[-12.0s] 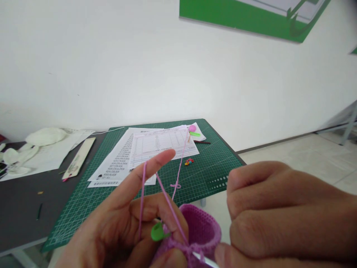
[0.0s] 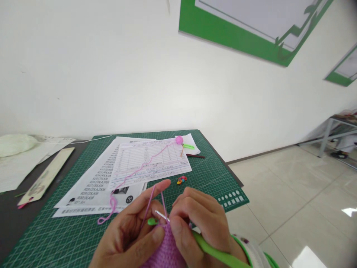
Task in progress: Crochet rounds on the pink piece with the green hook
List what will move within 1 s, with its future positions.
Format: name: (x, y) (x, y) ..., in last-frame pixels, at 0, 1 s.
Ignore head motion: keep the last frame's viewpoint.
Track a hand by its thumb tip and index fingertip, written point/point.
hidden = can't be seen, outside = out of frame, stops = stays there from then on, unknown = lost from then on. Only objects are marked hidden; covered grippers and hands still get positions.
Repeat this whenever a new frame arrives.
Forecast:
pink crocheted piece: (166, 252) (142, 183)
green crochet hook: (204, 245) (165, 166)
pink yarn strand: (113, 198) (146, 152)
left hand: (171, 225)/(165, 182) (143, 168)/(148, 153)
right hand: (173, 219)/(175, 232) (148, 160)/(152, 172)

